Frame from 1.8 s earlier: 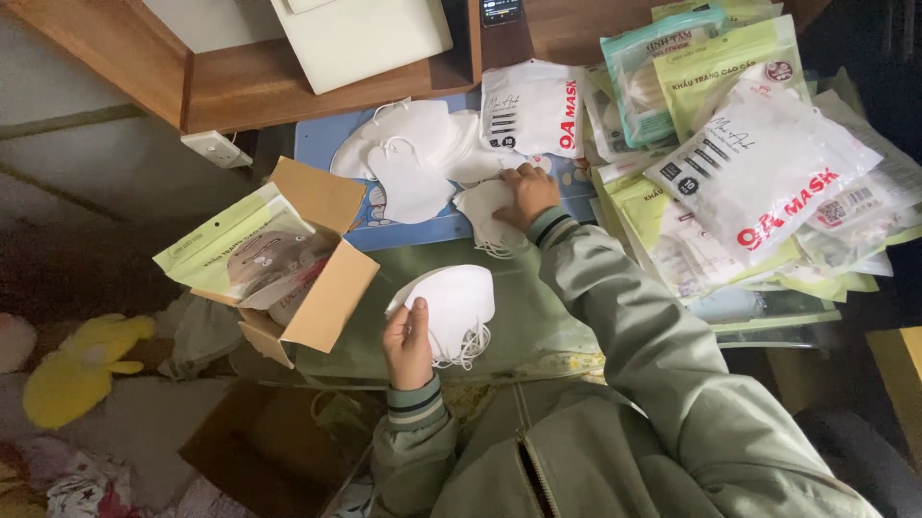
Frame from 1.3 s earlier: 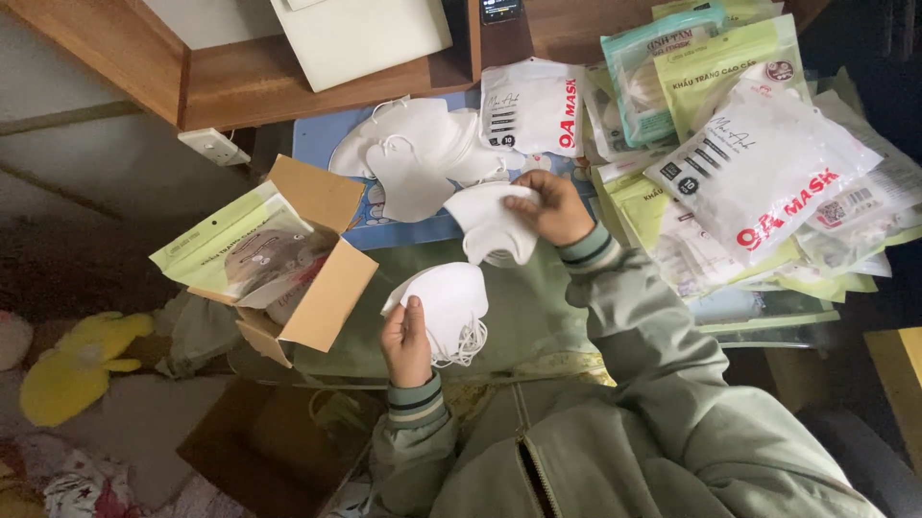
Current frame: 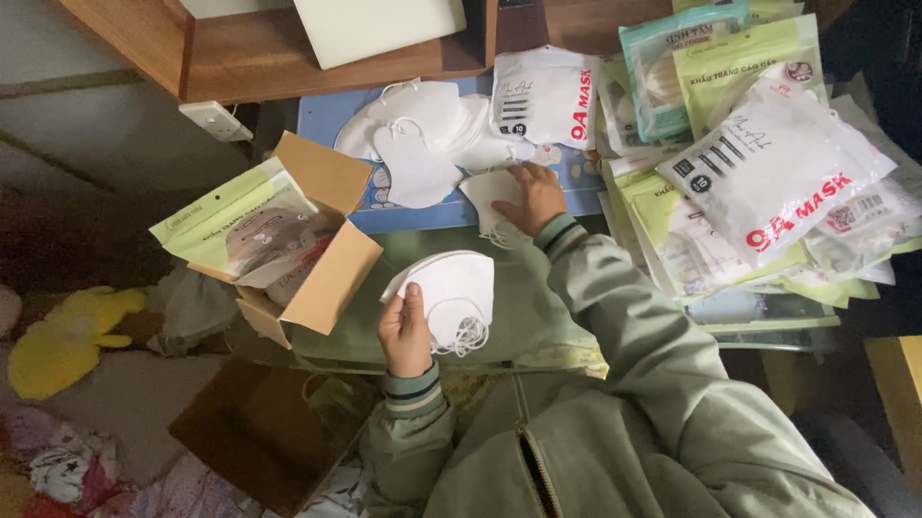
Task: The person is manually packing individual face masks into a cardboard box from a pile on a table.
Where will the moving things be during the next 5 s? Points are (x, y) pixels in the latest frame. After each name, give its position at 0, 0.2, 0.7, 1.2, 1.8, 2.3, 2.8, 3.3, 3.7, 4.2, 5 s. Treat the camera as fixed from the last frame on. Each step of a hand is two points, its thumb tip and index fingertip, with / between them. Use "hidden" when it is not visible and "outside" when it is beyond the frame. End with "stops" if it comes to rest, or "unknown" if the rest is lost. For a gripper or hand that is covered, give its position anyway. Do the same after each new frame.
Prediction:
white face mask: hidden hidden (491, 206) (496, 208) (501, 204) (474, 288) hidden hidden hidden hidden hidden
white face mask: hidden hidden hidden hidden hidden hidden (494, 206) (494, 206) (497, 202) (477, 287) hidden
left hand: (415, 290)/(418, 286) (415, 290)/(419, 284) (418, 289)/(423, 285) (419, 288)/(426, 288) (416, 291)/(415, 286) (424, 284)/(436, 295) (417, 295)/(426, 301) (417, 293)/(430, 306) (416, 297)/(418, 293) (421, 290)/(433, 301) (428, 292)/(430, 293)
right hand: (495, 205)/(510, 169) (499, 208)/(512, 163) (510, 201)/(515, 176) (514, 192)/(513, 181) (519, 184)/(527, 175) (476, 263)/(476, 254) (495, 214)/(498, 204) (510, 205)/(521, 169) (515, 187)/(521, 176) (485, 266)/(485, 261) (501, 212)/(519, 172)

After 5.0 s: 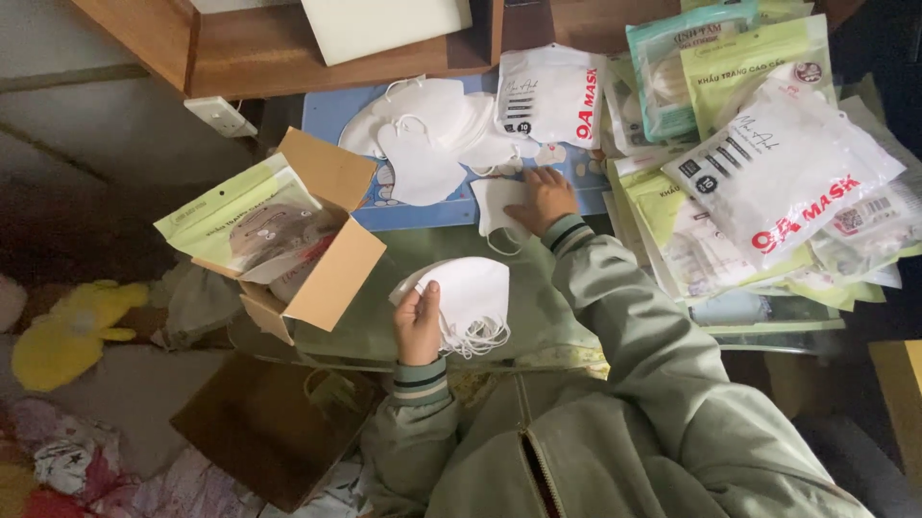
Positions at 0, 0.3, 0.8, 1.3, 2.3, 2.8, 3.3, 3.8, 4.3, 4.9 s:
stack of white face masks: (462, 298) (463, 298) (456, 293) (443, 296) (365, 335) (356, 354) (385, 342) (418, 325) (430, 315) (454, 308)
small bunch of white face masks: hidden hidden hidden hidden (448, 302) (456, 285) (495, 207) stops
white face mask: hidden hidden hidden hidden hidden hidden hidden (505, 202) (481, 285) hidden
left hand: (433, 290)/(435, 291) (435, 291)/(430, 293) (423, 291)/(424, 286) (405, 294)/(384, 275) (316, 351)/(312, 339) (301, 373)/(303, 361) (331, 353)/(332, 337) (367, 329)/(375, 321) (404, 304)/(405, 302) (413, 310)/(417, 310)
right hand: (507, 210)/(526, 170) (508, 210)/(522, 173) (508, 208)/(523, 179) (506, 217)/(514, 198) (435, 310)/(444, 259) (461, 290)/(450, 247) (500, 216)/(509, 163) (517, 178)/(522, 168) (489, 260)/(493, 256) (487, 234)/(490, 227)

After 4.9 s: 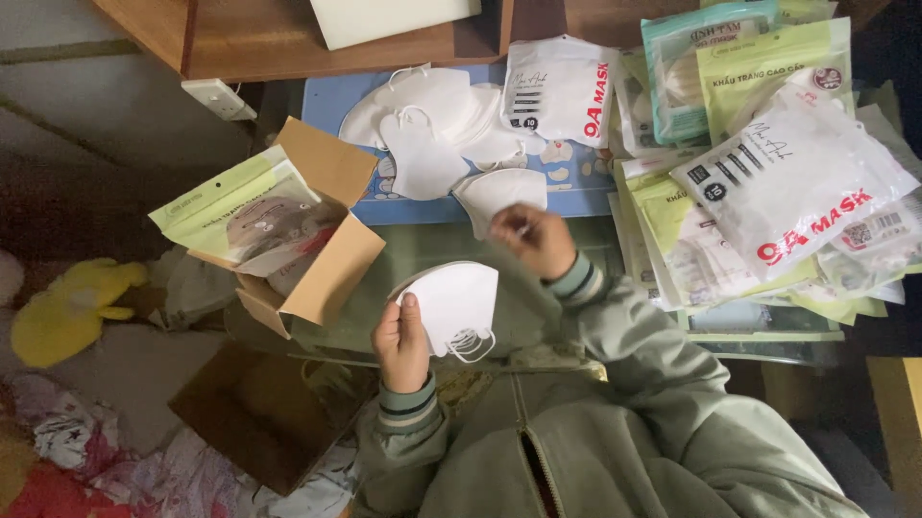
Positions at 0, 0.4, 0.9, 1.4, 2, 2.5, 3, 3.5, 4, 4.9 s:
stack of white face masks: (451, 302) (448, 303) (444, 304) (443, 305) (434, 310) (443, 300) (444, 296) (445, 288) (438, 297) (442, 301)
white face mask: hidden hidden (504, 206) (505, 212) (472, 294) hidden hidden hidden hidden hidden
white face mask: hidden hidden hidden hidden hidden hidden hidden (503, 208) (488, 268) (478, 256)
left hand: (409, 303)/(413, 302) (404, 304)/(405, 297) (404, 299)/(405, 291) (404, 297)/(408, 292) (403, 299)/(406, 290) (402, 300)/(402, 287) (409, 303)/(381, 278) (426, 299)/(419, 279) (422, 294)/(416, 276) (405, 295)/(414, 289)
right hand: (488, 228)/(491, 221) (505, 210)/(521, 161) (524, 185)/(525, 176) (519, 184)/(518, 179) (483, 261)/(479, 254) (503, 220)/(512, 201) (513, 214)/(534, 158) (521, 195)/(530, 182) (500, 234)/(503, 225) (503, 241)/(508, 234)

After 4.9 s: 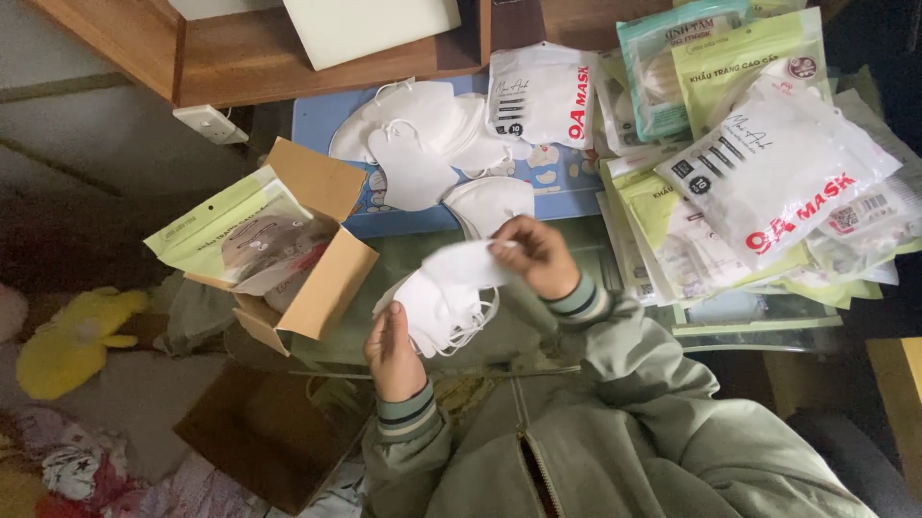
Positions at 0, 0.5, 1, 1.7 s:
stack of white face masks: (435, 311) (437, 320) (447, 307) (455, 308)
white face mask: (468, 265) (471, 297) hidden hidden
left hand: (397, 307)/(407, 300) (414, 303)/(419, 298) (412, 303)/(425, 314) (416, 299)/(431, 303)
right hand: (491, 249)/(496, 241) (476, 264)/(479, 257) (486, 223)/(490, 212) (487, 219)/(499, 192)

